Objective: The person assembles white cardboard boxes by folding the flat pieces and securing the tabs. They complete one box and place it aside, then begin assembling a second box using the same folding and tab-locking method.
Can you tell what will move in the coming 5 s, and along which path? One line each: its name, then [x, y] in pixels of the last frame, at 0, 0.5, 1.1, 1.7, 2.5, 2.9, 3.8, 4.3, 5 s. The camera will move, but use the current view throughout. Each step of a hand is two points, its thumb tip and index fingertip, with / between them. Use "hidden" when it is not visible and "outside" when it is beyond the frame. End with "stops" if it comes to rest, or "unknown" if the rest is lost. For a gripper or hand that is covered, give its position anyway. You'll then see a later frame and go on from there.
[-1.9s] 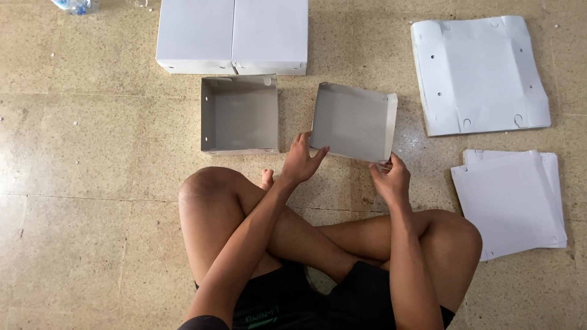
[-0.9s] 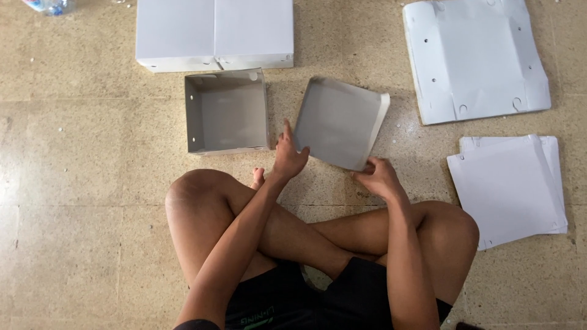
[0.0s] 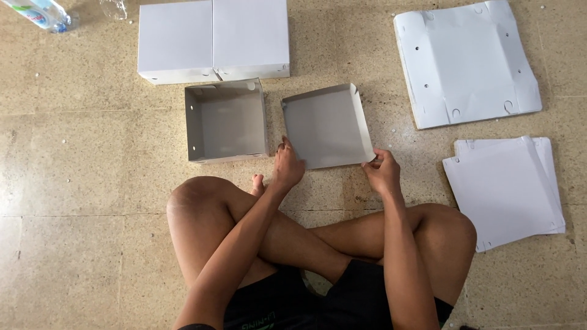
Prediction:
shallow white cardboard lid: [327, 126] [330, 132] [342, 137] [339, 139] [328, 141] [334, 128] [327, 126] stops
deep cardboard box base with holes: [227, 121] [227, 121] [194, 110] [195, 130] stops
left hand: [304, 162]/[283, 138] [307, 170]/[287, 135] [237, 135]/[229, 130] [268, 146]/[256, 127] [347, 181]/[345, 182] [350, 178]/[343, 173] [344, 174]/[345, 163] [342, 174]/[341, 165] [338, 170]/[339, 167]
right hand: [364, 164]/[375, 151] [344, 170]/[371, 143] [379, 162]/[379, 161] [374, 163]/[376, 160] [356, 170]/[364, 169] [359, 166]/[362, 166] [346, 168]/[354, 164] [343, 173]/[349, 167] [342, 174]/[348, 179]

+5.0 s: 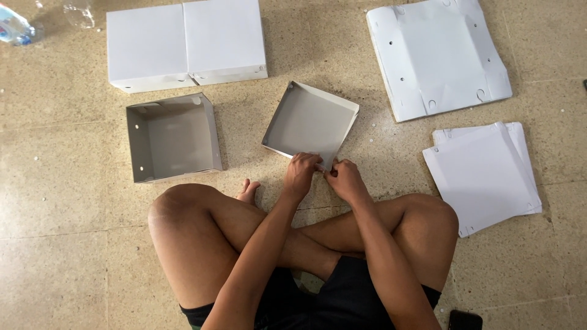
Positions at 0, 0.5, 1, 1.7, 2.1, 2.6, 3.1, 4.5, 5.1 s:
shallow white cardboard lid: [310, 125] [309, 127] [302, 131] [296, 132] [297, 132] [295, 134] [294, 128] [292, 150] [290, 162]
left hand: [321, 168]/[322, 164] [312, 164]/[321, 162] [332, 174]/[331, 165] [329, 170]/[332, 161] [329, 168]/[331, 160] [328, 173]/[329, 164] [332, 164]/[329, 156] [324, 183]/[324, 186] [329, 132]/[323, 134]
right hand: [325, 171]/[332, 176] [330, 169]/[333, 168] [335, 164]/[337, 158] [334, 163]/[332, 158] [338, 163]/[337, 158] [332, 165]/[332, 167] [334, 158]/[330, 164] [327, 160]/[329, 160] [333, 150]/[333, 139]

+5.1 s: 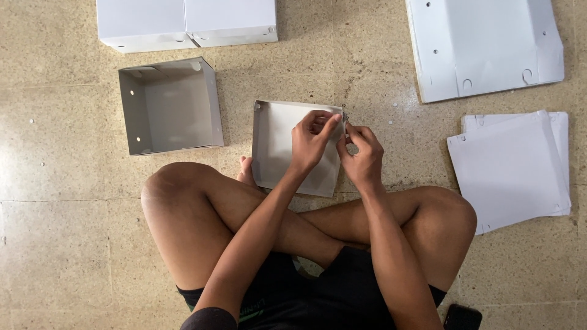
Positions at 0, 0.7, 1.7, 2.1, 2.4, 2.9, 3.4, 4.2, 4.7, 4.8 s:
shallow white cardboard lid: [295, 147] [296, 149] [296, 148] [295, 146] [295, 147] [295, 150] [298, 152] [303, 157] [332, 96] [326, 98]
left hand: [342, 116]/[334, 117] [343, 126]/[342, 123] [348, 127]/[347, 121] [343, 125]/[344, 121] [338, 124]/[343, 122] [337, 121]/[341, 115] [346, 132]/[347, 123] [360, 140]/[358, 136] [299, 152]/[274, 102] [296, 156]/[278, 112]
right hand: [345, 136]/[345, 123] [350, 124]/[350, 119] [352, 125]/[351, 126] [347, 126]/[348, 127] [341, 127]/[344, 126] [343, 131]/[341, 119] [351, 130]/[350, 121] [363, 134]/[358, 130] [365, 140]/[368, 141] [361, 143]/[365, 133]

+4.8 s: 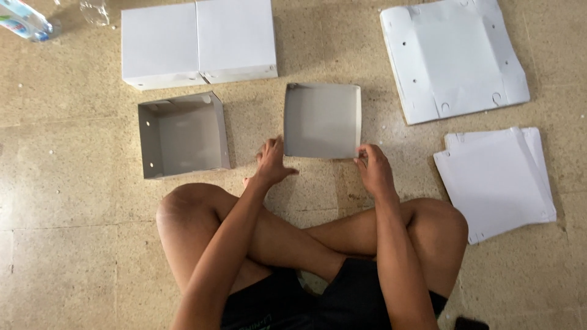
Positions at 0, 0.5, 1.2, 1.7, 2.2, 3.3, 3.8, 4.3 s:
shallow white cardboard lid: [322, 121] [326, 120] [317, 124] [319, 125] [316, 132] [320, 121] [325, 127] [349, 121]
left hand: [297, 174]/[279, 135] [295, 149]/[292, 139] [298, 177]/[284, 143] [290, 162]/[286, 147] [287, 167]/[288, 156] [294, 163]/[285, 147] [304, 169]/[289, 144] [233, 149]/[231, 139]
right hand: [355, 159]/[358, 150] [351, 158]/[355, 147] [347, 165]/[357, 137] [348, 160]/[356, 151] [353, 164]/[375, 134] [347, 157]/[358, 151] [351, 149]/[363, 151] [373, 151]/[374, 149]

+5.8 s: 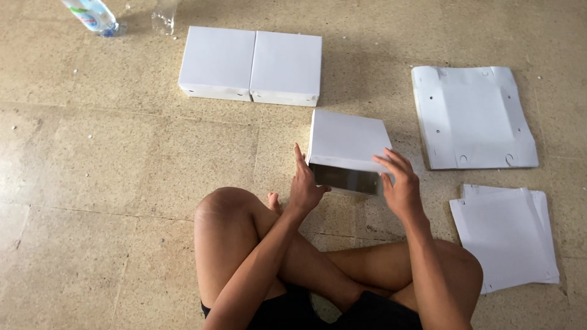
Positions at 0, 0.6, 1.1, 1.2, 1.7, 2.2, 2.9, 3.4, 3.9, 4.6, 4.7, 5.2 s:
shallow white cardboard lid: [349, 141] [352, 149] [348, 150] [348, 150] [342, 142] [347, 139] [363, 137] [340, 136] [349, 143] [360, 145] [354, 144] [338, 153]
deep cardboard box base with holes: [345, 178] [347, 181] [347, 175] [349, 174] [374, 154] [375, 149] [383, 149] [395, 151] [386, 150] [386, 153] [382, 151] [378, 157]
left hand: [330, 189]/[296, 144] [328, 186]/[320, 150] [344, 193]/[337, 162] [351, 200]/[352, 165] [358, 190]/[356, 158] [349, 181]/[358, 166] [347, 180]/[357, 163] [319, 171]/[316, 154] [331, 172]/[329, 154] [343, 182]/[338, 160] [334, 171]/[330, 148] [313, 156]/[329, 147]
right hand: [383, 175]/[376, 157] [369, 192]/[375, 170] [366, 194]/[384, 166] [366, 192]/[386, 165] [366, 188]/[381, 171] [360, 188]/[367, 173] [361, 189]/[373, 179] [369, 192]/[381, 186] [360, 183]/[369, 175] [351, 187]/[360, 181] [348, 191]/[353, 186] [356, 195]/[379, 167]

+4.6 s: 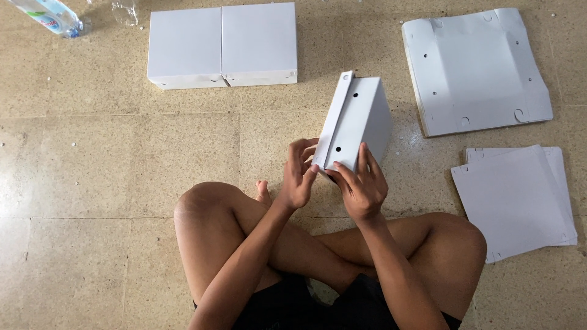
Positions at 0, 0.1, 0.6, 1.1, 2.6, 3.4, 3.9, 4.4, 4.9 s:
shallow white cardboard lid: [333, 122] [326, 121] [313, 134] [330, 125] [331, 115] [335, 132] [326, 131] [313, 108] [172, 42]
deep cardboard box base with holes: [360, 128] [356, 127] [355, 133] [347, 135] [349, 132] [356, 145] [344, 153] [307, 136] [183, 63]
left hand: [316, 166]/[313, 141] [306, 155]/[303, 129] [287, 140]/[307, 128] [311, 156]/[316, 129] [311, 158]/[317, 131] [334, 170]/[325, 133] [348, 197]/[350, 156] [294, 119]/[254, 123] [153, 37]/[152, 64]
right hand: [329, 170]/[336, 163] [327, 174]/[329, 168] [335, 177]/[358, 144] [347, 174]/[371, 141] [348, 169]/[344, 155] [356, 173]/[375, 141] [356, 155]/[382, 147] [391, 146]/[377, 135] [363, 146]/[353, 137]

